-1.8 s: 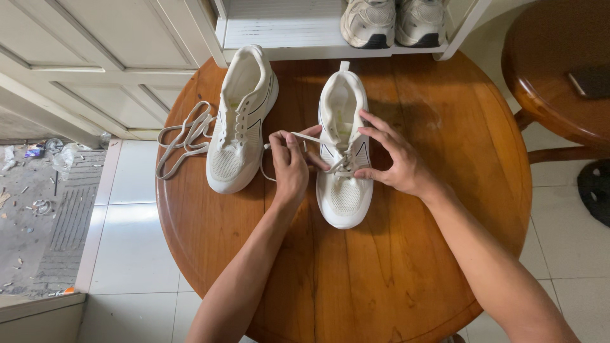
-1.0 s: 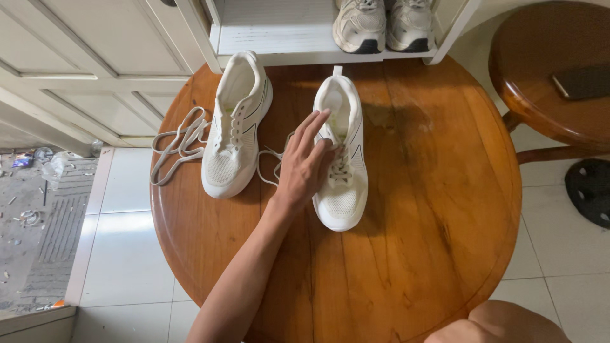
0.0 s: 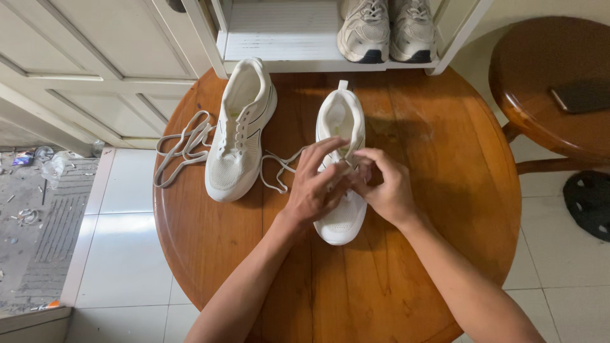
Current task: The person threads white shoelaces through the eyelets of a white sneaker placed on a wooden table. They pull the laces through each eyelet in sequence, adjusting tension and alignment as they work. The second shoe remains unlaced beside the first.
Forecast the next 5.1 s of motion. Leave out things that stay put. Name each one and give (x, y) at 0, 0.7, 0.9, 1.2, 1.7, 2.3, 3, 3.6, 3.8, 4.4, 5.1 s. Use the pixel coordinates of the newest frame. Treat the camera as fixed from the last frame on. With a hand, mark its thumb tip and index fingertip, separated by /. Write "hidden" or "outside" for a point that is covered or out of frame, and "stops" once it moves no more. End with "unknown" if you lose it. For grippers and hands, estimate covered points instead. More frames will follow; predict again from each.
white shoelace: (347, 166) (385, 152) (408, 145) (415, 141) (371, 168) (346, 176) (351, 173) (358, 157) (354, 166) (356, 166) (357, 160)
left hand: (353, 175)/(344, 166) (347, 182)/(339, 140) (346, 182)/(339, 142) (348, 183)/(340, 140) (345, 186)/(336, 168) (326, 179)/(316, 177) (337, 178)/(332, 176) (305, 156)/(304, 156) (328, 168)/(324, 165) (313, 174)/(325, 167) (302, 153)/(300, 154)
right hand: (348, 175)/(356, 154) (442, 123)/(441, 119) (476, 113)/(477, 110) (510, 107)/(510, 103) (446, 118)/(444, 106) (355, 178)/(350, 172) (355, 174)/(357, 172) (395, 141)/(395, 134) (361, 173)/(363, 148) (377, 158)/(380, 160) (397, 147)/(400, 150)

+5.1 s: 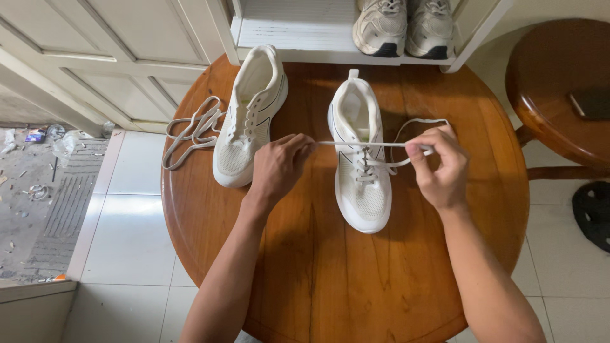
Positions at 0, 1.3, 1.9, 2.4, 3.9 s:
white shoelace: (367, 154) (340, 190) (338, 185) (353, 172) (354, 169)
left hand: (313, 145)/(310, 145) (239, 111)/(244, 105) (242, 109)/(249, 112) (321, 141)/(321, 139) (347, 156)/(344, 154)
right hand: (408, 143)/(411, 147) (382, 151)/(385, 143) (364, 156)/(365, 139) (365, 155)/(365, 148) (362, 158)/(361, 146)

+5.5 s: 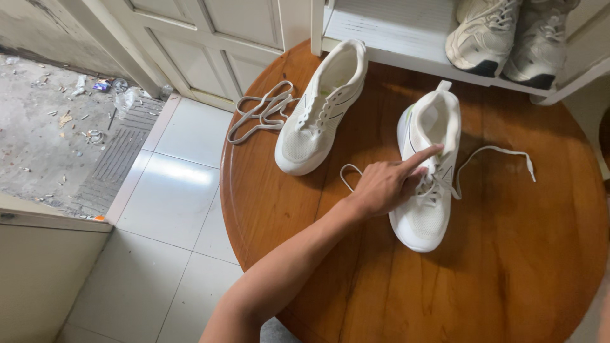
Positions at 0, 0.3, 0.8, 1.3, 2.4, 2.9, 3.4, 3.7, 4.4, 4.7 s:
left hand: (424, 174)/(436, 143) (424, 171)/(425, 148) (420, 169)/(419, 148) (422, 170)/(422, 148) (428, 176)/(426, 164) (431, 176)/(427, 164) (433, 173)/(428, 164) (429, 173)/(429, 158) (431, 172)/(430, 160) (430, 174)/(429, 163)

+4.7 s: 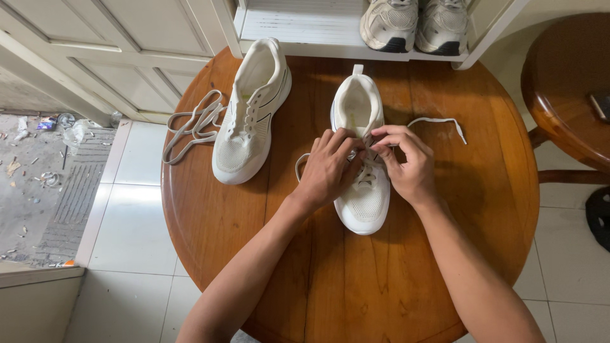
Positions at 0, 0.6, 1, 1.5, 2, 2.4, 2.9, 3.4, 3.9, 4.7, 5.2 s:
white shoelace: (366, 164) (372, 157) (379, 151) (368, 158) (369, 158) (375, 153) (380, 148) (379, 152) (368, 157) (377, 150) (385, 145)
left hand: (365, 157)/(361, 147) (375, 195)/(361, 142) (370, 189)/(362, 141) (367, 186)/(364, 143) (361, 185)/(366, 145) (359, 188)/(365, 146) (357, 187)/(364, 146) (360, 186)/(359, 137) (360, 187)/(355, 126) stops
right hand: (372, 146)/(381, 144) (401, 132)/(406, 132) (433, 119)/(444, 121) (379, 155)/(386, 138) (380, 153)/(389, 145) (404, 134)/(411, 132) (455, 110)/(461, 113) (438, 118)/(452, 97) (372, 153)/(382, 147) (401, 134)/(413, 136) (432, 119)/(443, 122)

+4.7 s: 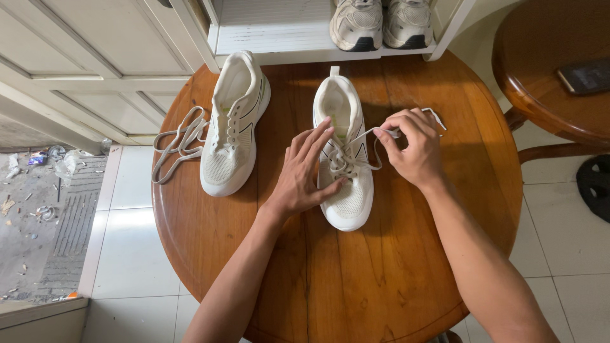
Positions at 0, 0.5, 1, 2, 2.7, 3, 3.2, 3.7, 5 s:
white shoelace: (353, 149) (360, 142) (363, 141) (348, 157) (351, 153) (352, 151) (352, 153) (349, 158) (342, 151)
left hand: (343, 185)/(332, 127) (343, 185)/(333, 128) (344, 185)/(334, 127) (343, 183)/(334, 132) (344, 183)/(338, 137) (344, 184)/(337, 137) (345, 182)/(337, 137) (342, 168)/(344, 152) (205, 125)/(210, 119)
right hand: (374, 131)/(386, 132) (402, 113)/(413, 116) (413, 108)/(425, 114) (352, 162)/(369, 146) (357, 148)/(365, 145) (362, 143)/(370, 140) (360, 148)/(368, 144) (349, 170)/(346, 161) (374, 137)/(377, 131)

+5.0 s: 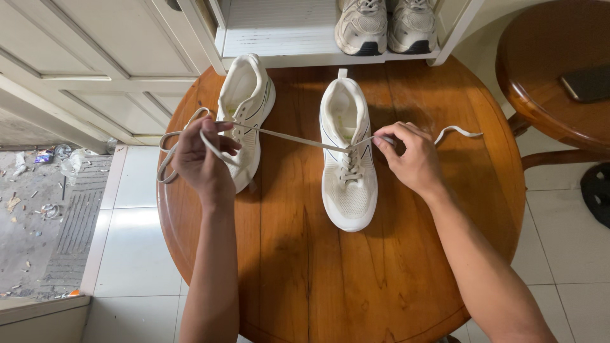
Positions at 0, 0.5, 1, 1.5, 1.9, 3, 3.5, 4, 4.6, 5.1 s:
white shoelace: (345, 152) (349, 155) (349, 159) (351, 153) (345, 152) (336, 149) (352, 151) (386, 178) (370, 185) (354, 193)
left hand: (211, 125)/(215, 119) (258, 154)/(273, 121) (346, 178)/(351, 153) (318, 156)/(320, 153) (320, 152)/(316, 133) (294, 143)/(291, 143) (332, 171)/(333, 167) (365, 202)/(366, 200) (345, 176)/(337, 176) (341, 155)/(336, 141)
right hand: (376, 140)/(379, 134) (378, 137)/(382, 132) (349, 170)/(350, 162) (392, 144)/(390, 137) (383, 148)/(384, 141) (377, 151)/(373, 148) (397, 125)/(395, 118) (441, 107)/(443, 100) (428, 113)/(424, 106) (365, 147)/(365, 145)

